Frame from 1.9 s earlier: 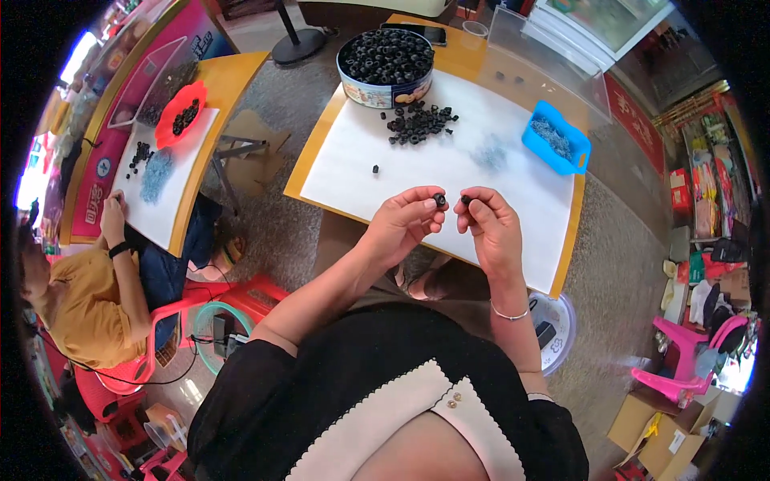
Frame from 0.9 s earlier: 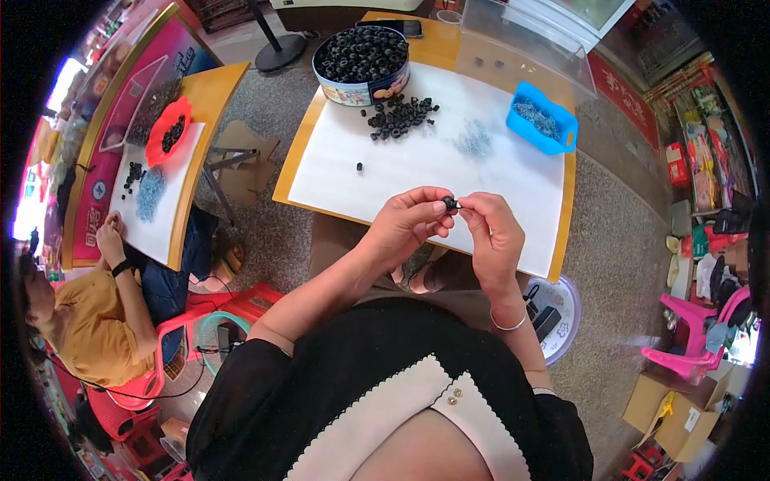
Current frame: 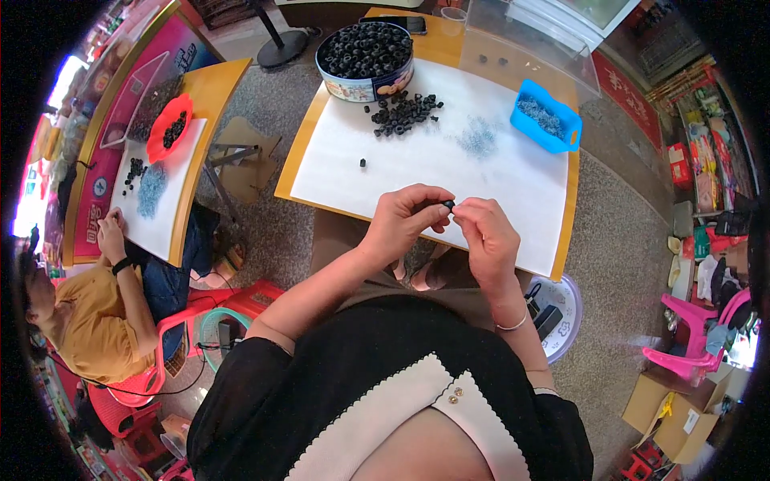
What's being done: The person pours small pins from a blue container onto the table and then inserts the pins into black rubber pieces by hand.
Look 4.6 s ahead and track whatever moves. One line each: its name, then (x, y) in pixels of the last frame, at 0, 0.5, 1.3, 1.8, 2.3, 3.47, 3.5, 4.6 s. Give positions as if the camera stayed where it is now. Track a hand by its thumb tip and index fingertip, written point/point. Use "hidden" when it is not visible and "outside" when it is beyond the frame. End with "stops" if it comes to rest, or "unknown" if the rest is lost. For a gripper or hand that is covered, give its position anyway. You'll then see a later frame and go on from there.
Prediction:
black round rubber piece: (449, 204) (451, 230) (447, 233) (454, 219) (453, 219) (500, 77) stops
left hand: (443, 207)/(450, 199) (443, 228)/(450, 181) (443, 232)/(446, 195) (450, 215)/(447, 187) (451, 212)/(452, 190) (400, 130)/(400, 124) (401, 130)/(401, 125) (441, 190)/(449, 185)
right hand: (462, 219)/(460, 208) (457, 240)/(445, 214) (450, 240)/(442, 223) (455, 227)/(449, 209) (455, 228)/(451, 206) (498, 121)/(495, 115) (494, 137)/(492, 131) (467, 197)/(467, 192)

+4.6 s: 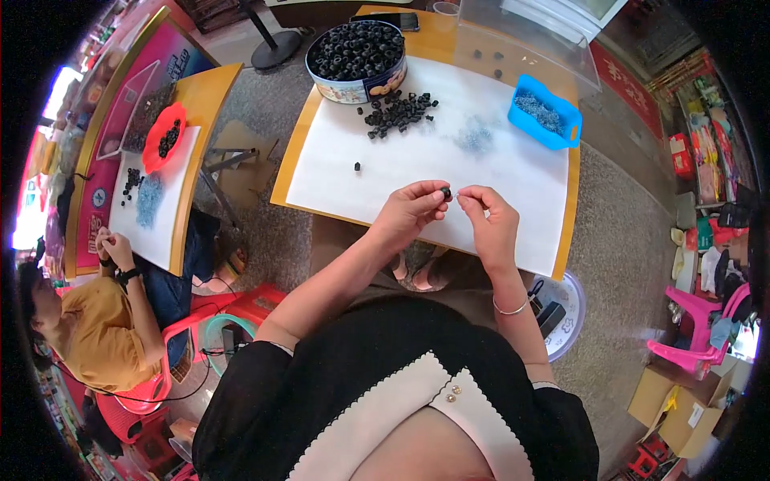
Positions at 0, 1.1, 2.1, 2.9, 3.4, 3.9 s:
black round rubber piece: (445, 192) (434, 208) (374, 207) (412, 194) (434, 202) (430, 208)
small black insert piece: (357, 166) (357, 166) hidden (435, 194) (440, 209) hidden
left hand: (438, 192)/(446, 186) (428, 208)/(435, 204) (362, 207)/(374, 204) (400, 193)/(411, 186) (425, 202)/(434, 193) (427, 211)/(433, 201)
right hand: (465, 199)/(465, 194) (440, 214)/(443, 206) (366, 165)/(359, 157) (445, 195)/(435, 184) (452, 209)/(448, 203) (442, 218)/(441, 210)

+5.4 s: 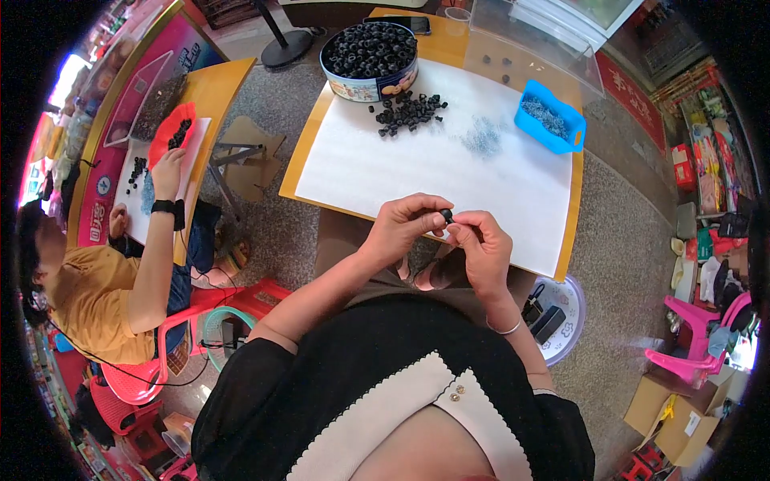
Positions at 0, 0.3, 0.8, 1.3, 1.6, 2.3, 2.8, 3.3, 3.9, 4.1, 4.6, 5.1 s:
black round rubber piece: (446, 215) (444, 219) (449, 227) (458, 226) (456, 228) (460, 233) (473, 184) (537, 48) (520, 77) stops
handful of black rubber pieces: hidden hidden hidden hidden hidden hidden hidden hidden hidden hidden (384, 56) (405, 62)
left hand: (440, 219)/(447, 207) (438, 221)/(445, 212) (446, 226)/(443, 180) (451, 220)/(453, 190) (453, 225)/(457, 194) (453, 227)/(466, 205) (443, 200)/(452, 182) (422, 187)/(430, 184) (414, 53)/(406, 29) (411, 45)/(402, 25) (375, 46)/(367, 36) (405, 69)/(403, 50)
right hand: (453, 225)/(455, 221) (450, 228)/(452, 224) (451, 237)/(445, 209) (453, 229)/(452, 212) (453, 232)/(451, 213) (455, 234)/(454, 216) (482, 187)/(476, 168) (539, 38)/(544, 26) (481, 185)/(478, 180) (478, 168)/(479, 155) (410, 53)/(414, 38) (416, 64)/(412, 52)

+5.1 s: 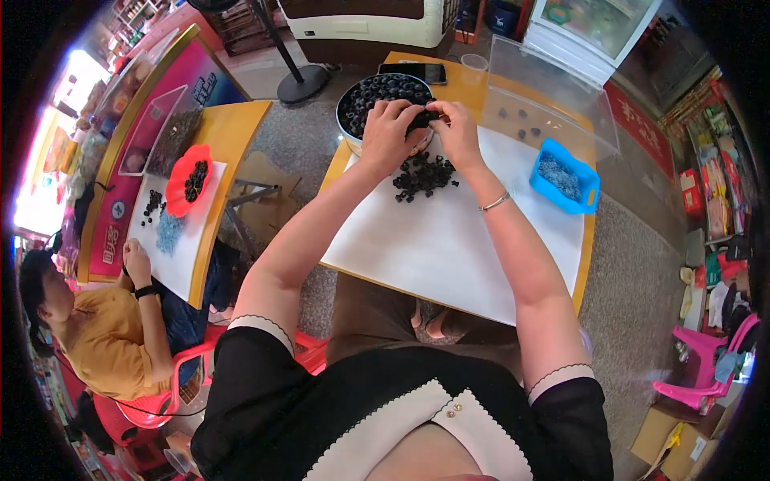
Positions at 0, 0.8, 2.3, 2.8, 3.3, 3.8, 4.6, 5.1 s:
handful of black rubber pieces: (422, 119) (451, 155) (432, 170) stops
black round rubber piece: hidden hidden hidden hidden (453, 255) (460, 262) (455, 272) (451, 275)
small bluish metal pin: hidden hidden hidden hidden hidden (478, 262) (483, 287) (485, 289)
left hand: (422, 129)/(421, 109) (435, 157)/(446, 144) (395, 137)/(395, 129) (426, 189)/(426, 184) (447, 250)/(454, 248) (451, 258)/(464, 255) (442, 272)/(457, 265) (441, 275)/(454, 264)
right hand: (434, 122)/(430, 109) (457, 161)/(454, 149) (506, 232)/(506, 226) (519, 242)/(519, 234) (522, 245)/(524, 238) (488, 265)/(487, 260) (490, 291)/(490, 286) (491, 294)/(491, 290)

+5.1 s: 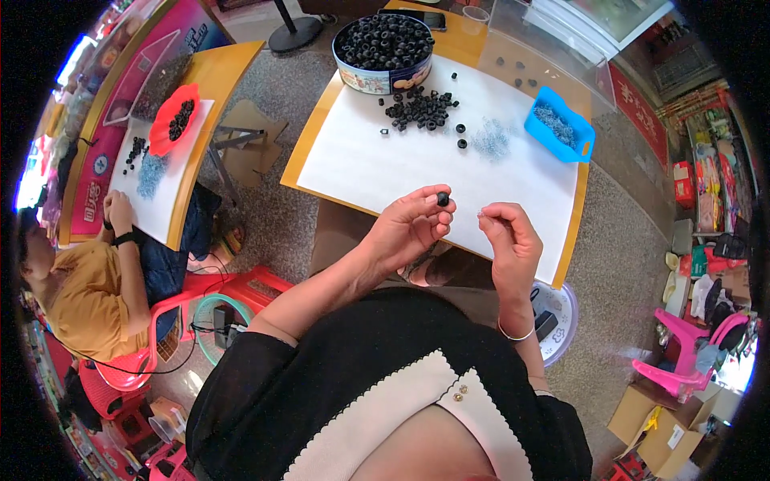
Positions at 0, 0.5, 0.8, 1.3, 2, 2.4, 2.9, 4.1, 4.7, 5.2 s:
black round rubber piece: (443, 198) (449, 204) (448, 210) (437, 197) (421, 180) (420, 180) (443, 192) (453, 204) (456, 211) (459, 227)
small black insert piece: hidden hidden hidden hidden hidden (443, 147) (464, 188) hidden hidden hidden
small bluish metal pin: (479, 214) (454, 207) hidden hidden hidden hidden hidden hidden hidden hidden
left hand: (432, 197)/(446, 189) (439, 203)/(451, 197) (439, 207)/(447, 200) (430, 198)/(441, 193) (413, 181)/(422, 174) (413, 180)/(422, 174) (433, 191)/(444, 185) (445, 208)/(451, 195) (449, 216)/(456, 203) (452, 226)/(452, 181)
right hand: (485, 220)/(485, 215) (462, 210)/(462, 202) (458, 215)/(459, 206) (447, 192)/(445, 181) (424, 125)/(423, 126) (448, 144)/(440, 138) (473, 188)/(468, 180) (463, 216)/(466, 209) (467, 222)/(470, 216) (464, 238)/(462, 211)

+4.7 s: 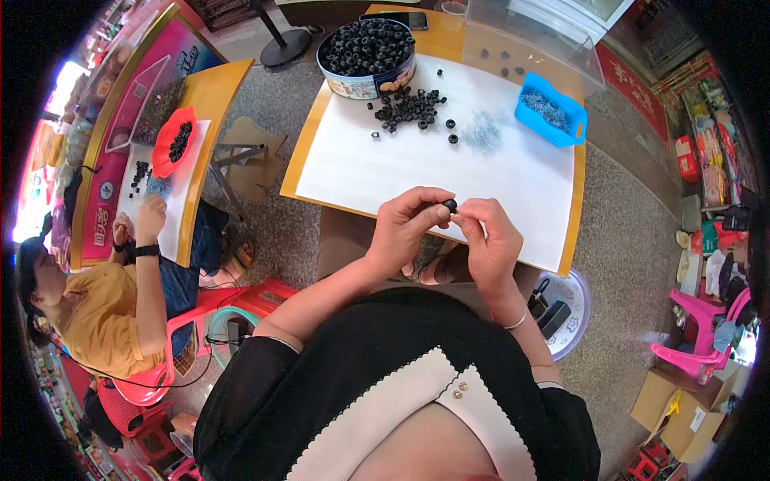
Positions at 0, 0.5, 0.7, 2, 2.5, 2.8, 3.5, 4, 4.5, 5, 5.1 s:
black round rubber piece: (450, 206) (454, 221) (457, 227) (451, 203) (551, 35) hidden hidden hidden hidden hidden hidden
black round rubber piece: (454, 138) (454, 138) (454, 138) (454, 138) (454, 138) (454, 138) (449, 161) (428, 179) (428, 180) stops
left hand: (444, 211)/(449, 197) (447, 221)/(443, 176) (449, 227)/(449, 178) (446, 197)/(448, 172) (436, 190)/(443, 184) (416, 181)/(423, 177) (437, 167)/(443, 161) (421, 179)/(427, 174) (420, 180)/(428, 176) (427, 180)/(434, 177) (426, 181)/(434, 177)
right hand: (461, 215)/(463, 209) (460, 231)/(455, 204) (455, 239)/(446, 212) (454, 211)/(448, 192) (545, 36)/(546, 20) (508, 72)/(507, 63) (455, 170)/(453, 155) (508, 176)/(510, 167) (488, 160)/(492, 156) (491, 177)/(493, 172) (499, 179)/(501, 174)

